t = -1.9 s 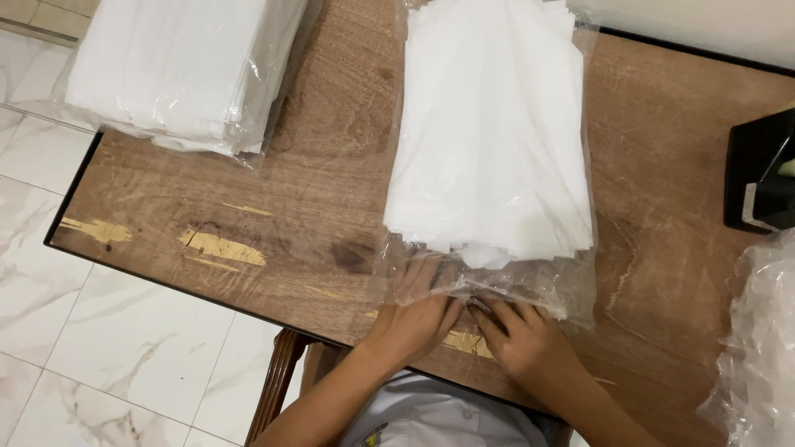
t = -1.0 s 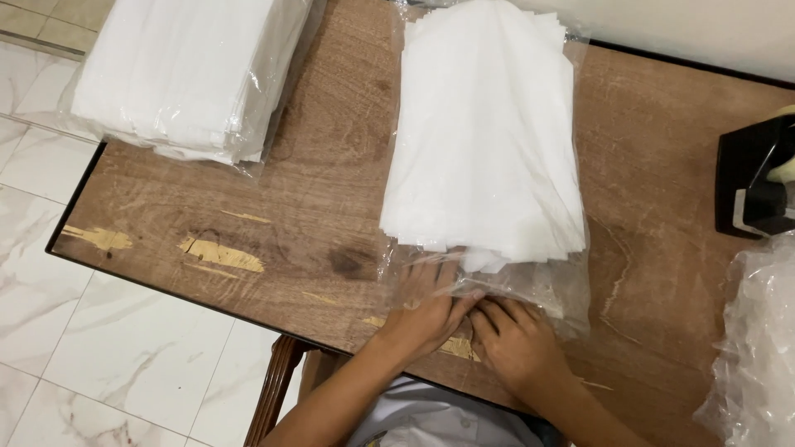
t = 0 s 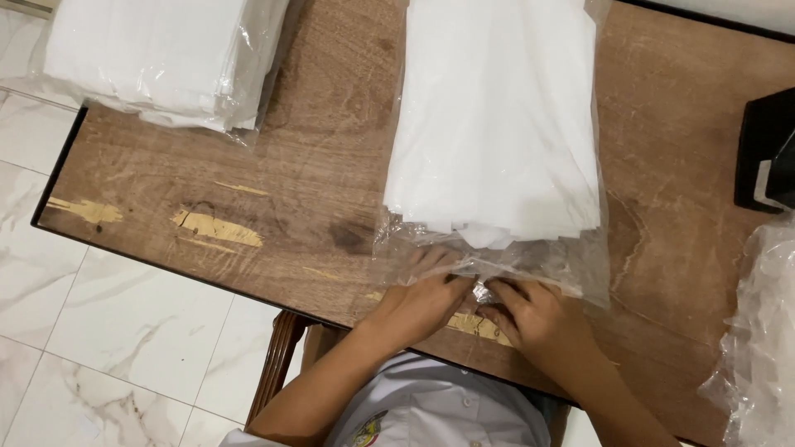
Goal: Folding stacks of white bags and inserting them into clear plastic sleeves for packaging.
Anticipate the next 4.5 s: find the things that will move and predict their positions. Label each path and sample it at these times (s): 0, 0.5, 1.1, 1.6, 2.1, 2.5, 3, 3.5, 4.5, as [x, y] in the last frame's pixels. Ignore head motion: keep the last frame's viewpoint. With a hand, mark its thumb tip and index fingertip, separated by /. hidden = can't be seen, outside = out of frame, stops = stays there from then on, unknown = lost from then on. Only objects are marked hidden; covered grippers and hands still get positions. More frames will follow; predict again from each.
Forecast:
clear plastic sleeve of white bags: [497, 127] [498, 135] [496, 140] [495, 142] [496, 146] [495, 146] [496, 142] [498, 136] [493, 130]
left hand: [464, 286]/[471, 281] [468, 296]/[482, 280] [467, 290]/[480, 281] [461, 291]/[484, 273] [470, 310]/[478, 292] [467, 302]/[482, 284] [473, 323]/[484, 312] [474, 274]/[473, 266] [415, 276]/[424, 263]
right hand: [488, 313]/[490, 284] [496, 306]/[491, 292] [492, 306]/[492, 299] [493, 321]/[485, 311] [489, 317]/[491, 306] [494, 310]/[490, 304] [491, 314]/[489, 311] [492, 309]/[490, 312] [510, 253]/[519, 219]

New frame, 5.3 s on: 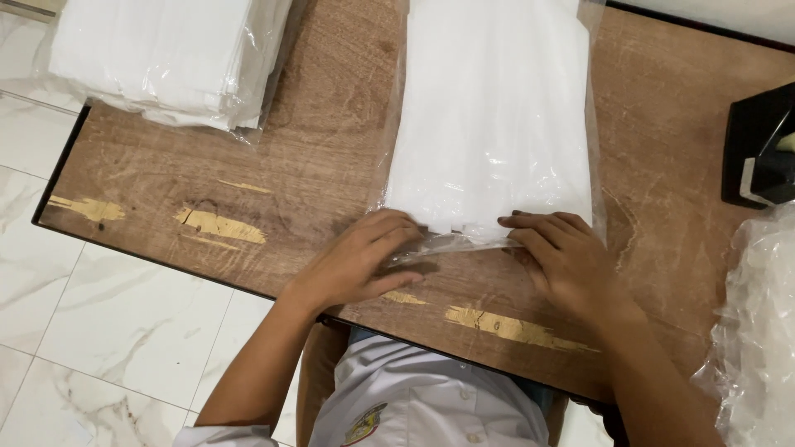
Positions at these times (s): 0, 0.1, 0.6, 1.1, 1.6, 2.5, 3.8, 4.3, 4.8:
clear plastic sleeve of white bags: [493, 120] [492, 119] [496, 111] [496, 108] [496, 110] [501, 117] [514, 108] [516, 105] [518, 99]
left hand: [418, 276]/[422, 242] [410, 287]/[414, 238] [407, 211]/[418, 211] [398, 204]/[411, 214] [397, 208]/[411, 212] [404, 200]/[407, 191] [491, 202]/[482, 212] stops
right hand: [511, 247]/[508, 239] [516, 242]/[510, 234] [529, 225]/[516, 211] [574, 305]/[584, 253] [605, 239]/[593, 233] [579, 208]/[581, 213] [766, 191]/[775, 185] outside outside

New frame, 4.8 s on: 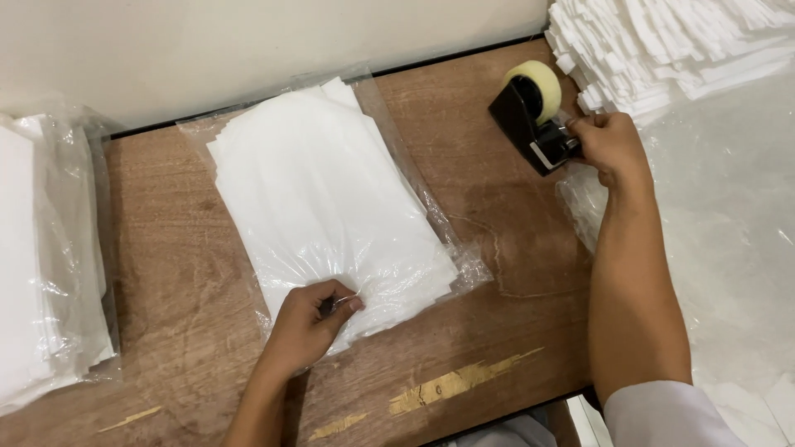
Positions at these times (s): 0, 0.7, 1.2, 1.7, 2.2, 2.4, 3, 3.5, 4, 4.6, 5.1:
clear plastic sleeve of white bags: [325, 209] [328, 211] [327, 213] [328, 212] [328, 213] [328, 213] [327, 212] [320, 216] [303, 232] stops
black tape dispenser with tape roll: [532, 117] [528, 128] stops
strip of clear tape: [562, 122] [575, 134] [586, 144] [586, 150] [583, 156] [583, 154] [598, 150] [542, 184] [354, 309] [351, 306] [346, 293]
left hand: [361, 303]/[360, 311] [362, 306]/[361, 312] [361, 307]/[359, 312] [362, 308]/[358, 314] [362, 308]/[358, 313] [362, 309]/[358, 314] [361, 308]/[358, 314] [355, 309]/[349, 314] [342, 323]/[341, 320] [343, 326]/[340, 325] [343, 318]/[327, 312]
right hand: [570, 120]/[576, 131] [585, 126]/[588, 130] [607, 145]/[602, 158] [596, 157]/[599, 166] [592, 163]/[603, 172] [592, 158]/[601, 164] [609, 151]/[620, 159] [598, 189]/[589, 181] [365, 321]/[361, 308] [358, 315]/[366, 264] [358, 296]/[346, 255]

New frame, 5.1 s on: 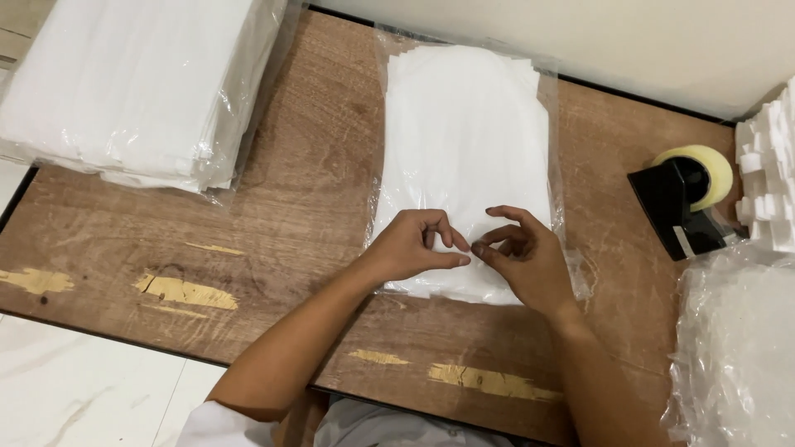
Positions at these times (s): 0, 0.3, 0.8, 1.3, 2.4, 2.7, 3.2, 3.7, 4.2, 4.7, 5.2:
strip of clear tape: [472, 247] [474, 243] [469, 230] [464, 229] hidden hidden hidden hidden hidden hidden hidden
strip of clear tape: hidden hidden hidden hidden hidden hidden [719, 214] [735, 234] stops
left hand: [463, 267]/[449, 254] [462, 254]/[446, 249] [463, 239]/[455, 233] [460, 238]/[454, 217] [458, 244]/[470, 217] stops
right hand: [477, 256]/[486, 215] [478, 248]/[488, 213] [479, 235]/[492, 216] [469, 230]/[491, 205] [761, 233]/[752, 230] [737, 212]/[715, 231] [735, 219]/[727, 228] [750, 236]/[756, 236] [753, 238]/[762, 249] [754, 238]/[760, 255] [752, 246]/[748, 258]

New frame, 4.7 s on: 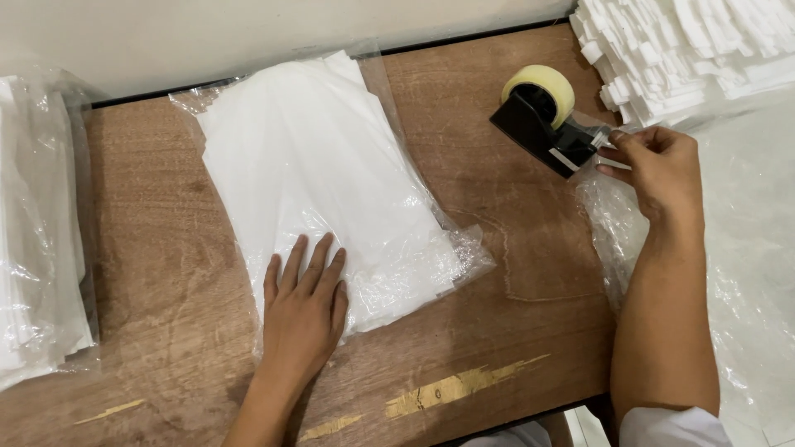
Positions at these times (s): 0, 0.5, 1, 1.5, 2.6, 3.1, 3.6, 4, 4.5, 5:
black tape dispenser with tape roll: [540, 120] [540, 119] [539, 126] [539, 126] [521, 142] stops
strip of clear tape: [601, 137] [601, 137] [604, 139] [603, 140] [520, 229] [418, 271] [453, 230] [431, 244] [420, 251] [425, 233]
left hand: [343, 285]/[342, 252] [344, 284]/[343, 251] [345, 285]/[344, 252] [343, 285]/[343, 252] [387, 303]/[375, 263] [407, 286]/[393, 271] [394, 268]/[374, 247] [426, 268]/[414, 246] [414, 269]/[397, 239] [415, 262]/[405, 235]
right hand: [616, 132]/[627, 147] [619, 140]/[621, 152] [630, 145]/[623, 146] [611, 147]/[632, 154] [516, 242]/[517, 229] [427, 275]/[420, 259] [458, 227]/[455, 222] [451, 250]/[459, 241] [437, 254]/[427, 228] [440, 235]/[416, 185]

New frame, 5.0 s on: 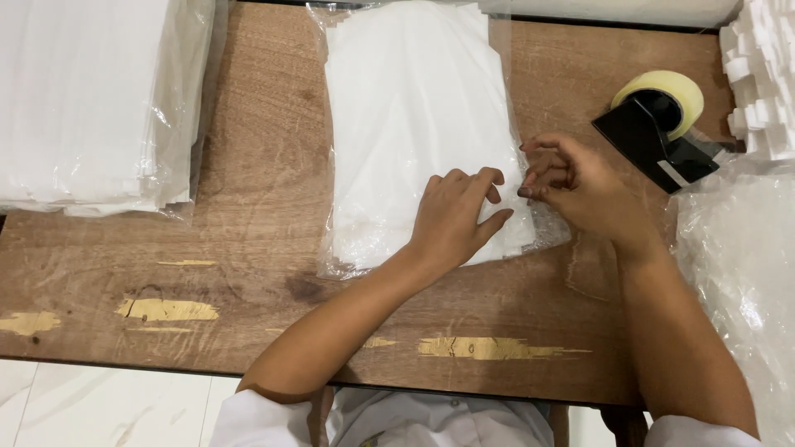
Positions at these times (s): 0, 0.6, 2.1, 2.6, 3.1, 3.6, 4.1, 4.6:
black tape dispenser with tape roll: [653, 128] [653, 128] [634, 87] [630, 79] [630, 77] [612, 79] stops
strip of clear tape: hidden hidden hidden hidden [661, 88] [653, 112] [653, 111] [626, 119]
left hand: [500, 215]/[500, 185] [496, 196]/[480, 167] [502, 212]/[504, 176] [499, 212]/[504, 175] [501, 211]/[505, 175] [501, 210]/[505, 175] [501, 210]/[505, 175] [511, 191]/[500, 155]
right hand: [533, 197]/[526, 142] [506, 188]/[537, 146] [617, 123]/[702, 66] [646, 85]/[649, 105] [667, 88]/[666, 98] [672, 122]/[679, 128] [651, 124]/[659, 141] [623, 137]/[629, 135]

